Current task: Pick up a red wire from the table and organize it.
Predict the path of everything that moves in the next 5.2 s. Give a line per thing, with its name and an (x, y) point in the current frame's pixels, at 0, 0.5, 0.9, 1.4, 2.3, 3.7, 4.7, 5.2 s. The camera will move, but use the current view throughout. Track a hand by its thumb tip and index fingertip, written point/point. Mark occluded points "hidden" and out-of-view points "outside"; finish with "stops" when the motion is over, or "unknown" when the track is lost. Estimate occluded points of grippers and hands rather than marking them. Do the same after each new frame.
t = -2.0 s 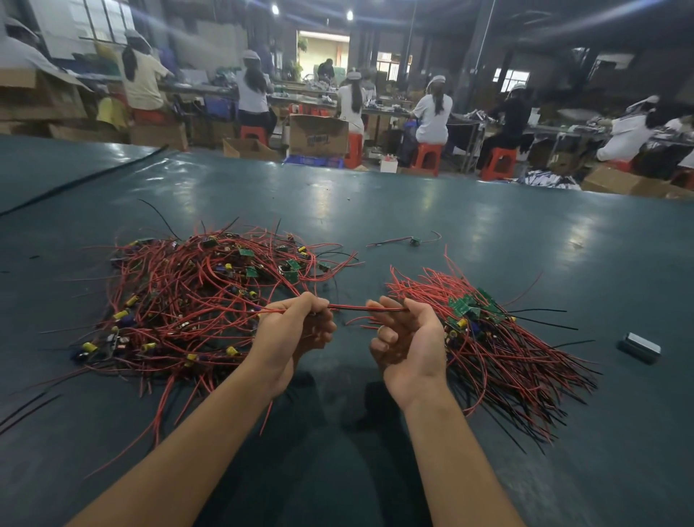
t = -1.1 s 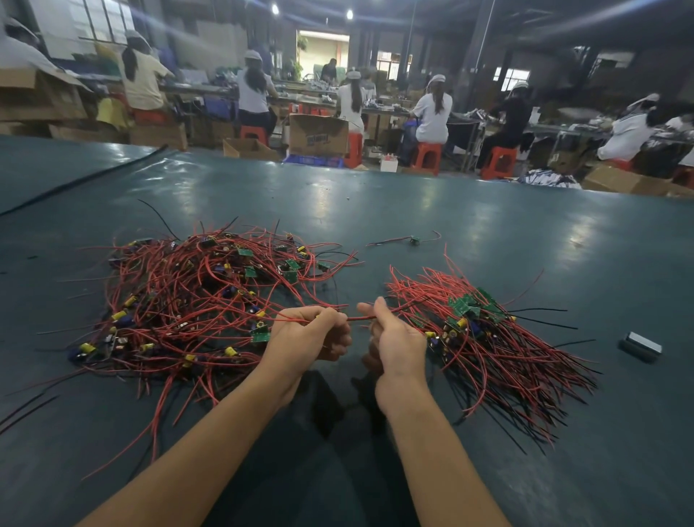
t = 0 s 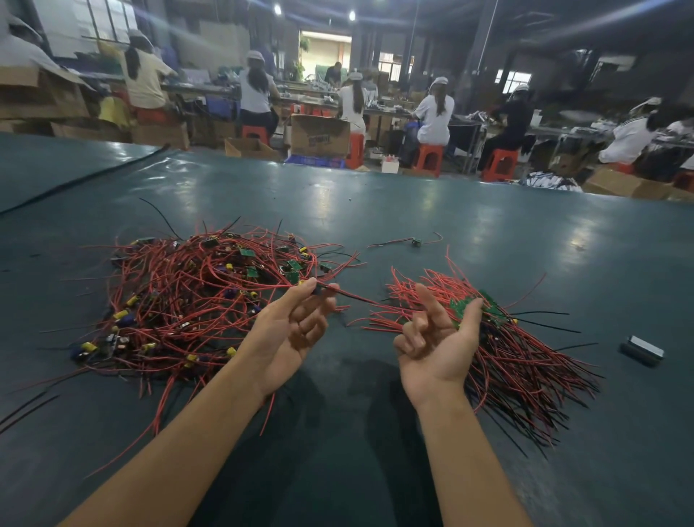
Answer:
red wire assembly with small circuit board: (317, 287) (350, 328) (345, 312) (350, 307) (353, 315) (355, 311) (349, 309) (420, 317)
left hand: (317, 282)/(325, 289) (366, 325)/(345, 344) (336, 308)/(348, 330) (347, 299)/(354, 323) (354, 300)/(351, 334) (366, 309)/(365, 329) (354, 323)/(350, 316) (317, 325)/(316, 291)
right hand: (474, 295)/(414, 286) (350, 297)/(340, 325) (355, 304)/(350, 309) (351, 297)/(344, 308) (351, 307)/(342, 321) (353, 295)/(344, 309) (336, 304)/(334, 326) (412, 314)/(418, 332)

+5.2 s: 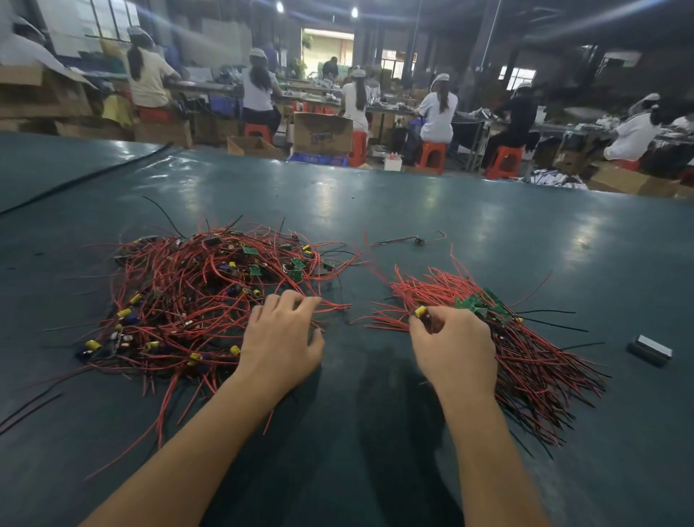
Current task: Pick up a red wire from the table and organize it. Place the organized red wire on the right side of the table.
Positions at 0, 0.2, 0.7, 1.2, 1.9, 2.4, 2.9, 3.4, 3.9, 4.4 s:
red wire assembly with small circuit board: hidden hidden hidden hidden (316, 289) (362, 309) (349, 315) (334, 311) (343, 308) (345, 304)
left hand: (320, 323)/(319, 289) (309, 328)/(301, 294) (275, 317)/(279, 294) (276, 316)/(277, 297) (322, 293)/(318, 287) (359, 314)/(365, 294) (339, 285)/(343, 336) (319, 274)/(334, 325) (345, 286)/(352, 314) (350, 289)/(361, 310)
right hand: (416, 312)/(422, 330) (420, 322)/(429, 332) (359, 320)/(364, 314) (364, 325)/(375, 311) (359, 320)/(360, 317) (361, 295)/(355, 297) (356, 292)/(355, 304) (357, 302)/(347, 305) (345, 303)/(336, 300) (347, 300)/(341, 301)

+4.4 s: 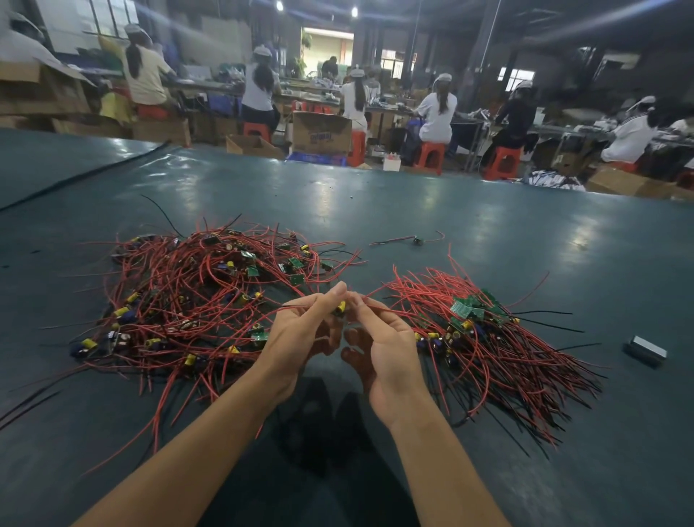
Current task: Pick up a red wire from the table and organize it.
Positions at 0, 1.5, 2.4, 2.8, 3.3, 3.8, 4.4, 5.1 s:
red wire assembly with small circuit board: (343, 304) (333, 304) (330, 304) (340, 305) (336, 307) (326, 292) (318, 277) (350, 341)
left hand: (348, 289)/(358, 310) (335, 282)/(336, 321) (331, 280)/(330, 325) (344, 288)/(347, 329) (337, 284)/(331, 325) (338, 282)/(345, 298) (319, 262)/(321, 286) (371, 314)/(352, 354)
right hand: (345, 300)/(338, 301) (399, 291)/(386, 302) (421, 289)/(410, 287) (337, 296)/(326, 306) (419, 292)/(408, 296) (423, 289)/(409, 291) (420, 280)/(383, 288) (341, 314)/(337, 316)

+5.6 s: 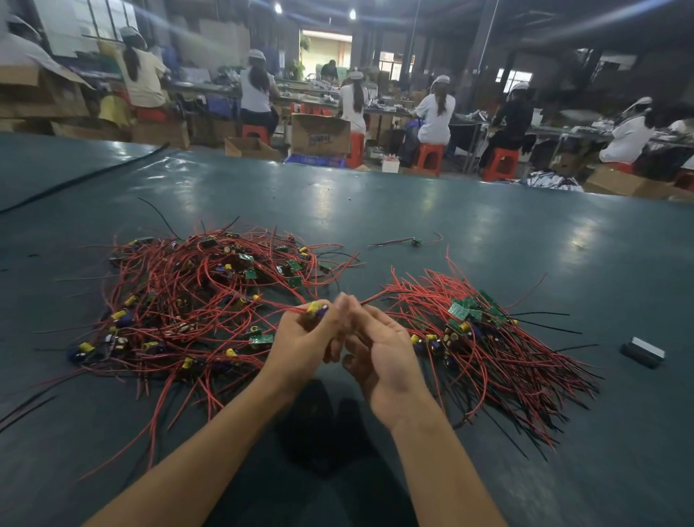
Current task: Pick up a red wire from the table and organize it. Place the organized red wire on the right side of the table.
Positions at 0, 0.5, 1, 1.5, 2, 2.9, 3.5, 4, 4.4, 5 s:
red wire assembly with small circuit board: (319, 311) (334, 310) (329, 313) (338, 312) (343, 309) (343, 312) (332, 309) (421, 316) (457, 329) (450, 343)
left hand: (351, 288)/(346, 339) (338, 289)/(342, 338) (335, 287)/(334, 336) (344, 291)/(353, 341) (343, 293)/(358, 337) (335, 286)/(361, 333) (314, 272)/(340, 304) (311, 281)/(334, 306) (307, 314)/(303, 301) (310, 294)/(305, 289)
right hand: (340, 304)/(335, 312) (352, 299)/(346, 309) (413, 292)/(413, 301) (429, 298)/(427, 291) (339, 298)/(329, 310) (348, 292)/(331, 305) (323, 307)/(321, 325) (413, 288)/(393, 304) (442, 319)/(430, 321) (402, 310)/(389, 309)

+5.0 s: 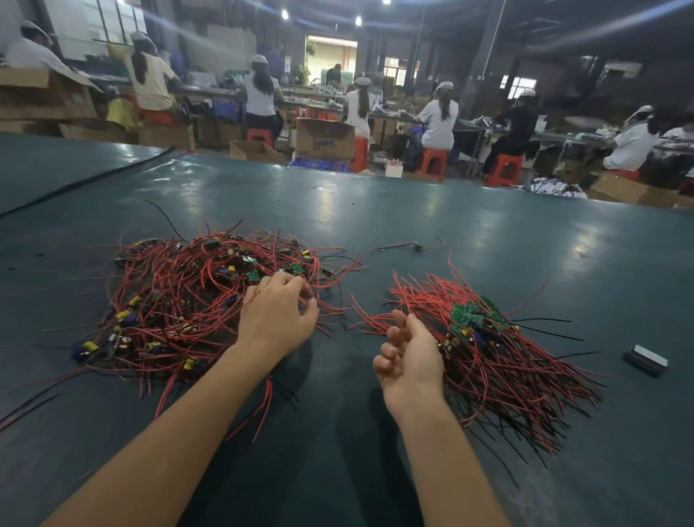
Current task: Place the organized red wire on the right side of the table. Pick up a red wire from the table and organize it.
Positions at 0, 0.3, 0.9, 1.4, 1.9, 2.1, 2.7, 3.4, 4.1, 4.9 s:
red wire assembly with small circuit board: (450, 347) (446, 354) (438, 367) stops
red wire assembly with small circuit board: hidden (286, 277) (318, 282) (331, 310) (351, 306) (346, 313) (331, 319) (326, 317) (328, 314) (320, 304)
left hand: (312, 296)/(307, 291) (302, 296)/(297, 277) (326, 287)/(321, 271) (338, 316)/(337, 291) (357, 318)/(346, 360) (341, 298)/(357, 334) (335, 301)/(324, 346) (332, 297)/(314, 342) (343, 300)/(346, 344) (336, 287)/(344, 310)
right hand: (403, 313)/(391, 312) (392, 311)/(378, 312) (373, 308)/(362, 313) (341, 305)/(331, 317) (364, 300)/(346, 313) (350, 302)/(332, 309) (367, 299)/(355, 309) (415, 311)/(424, 293) (343, 306)/(336, 313) (420, 305)/(418, 306)

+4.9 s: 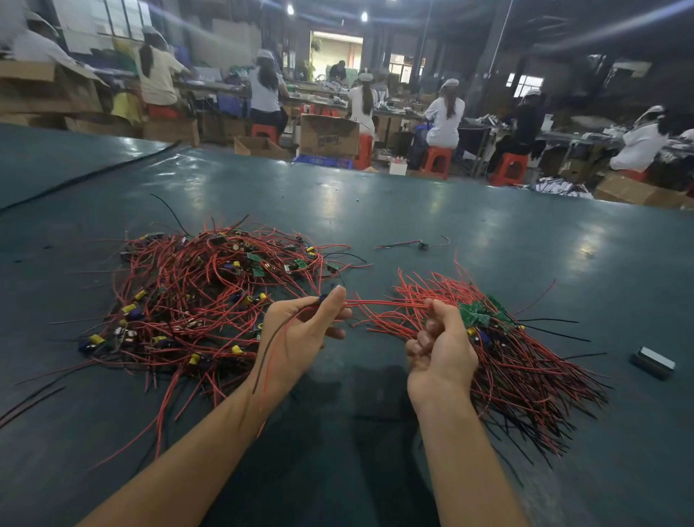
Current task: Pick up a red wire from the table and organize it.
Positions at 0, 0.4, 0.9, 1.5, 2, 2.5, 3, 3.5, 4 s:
red wire assembly with small circuit board: (325, 301) (293, 276) (346, 331) (347, 311) (337, 316) (333, 313) (335, 319) (301, 292) (344, 319)
left hand: (342, 285)/(349, 308) (296, 263)/(303, 279) (356, 292)/(346, 343) (350, 295)/(364, 315) (339, 297)/(341, 333) (337, 292)/(337, 327) (341, 296)/(347, 331) (304, 270)/(306, 308) (341, 288)/(349, 347)
right hand: (426, 304)/(423, 305) (445, 276)/(379, 282) (345, 305)/(342, 335) (351, 301)/(333, 310) (418, 293)/(404, 297) (423, 295)/(420, 291) (358, 300)/(348, 307) (449, 281)/(421, 293) (359, 294)/(329, 314)

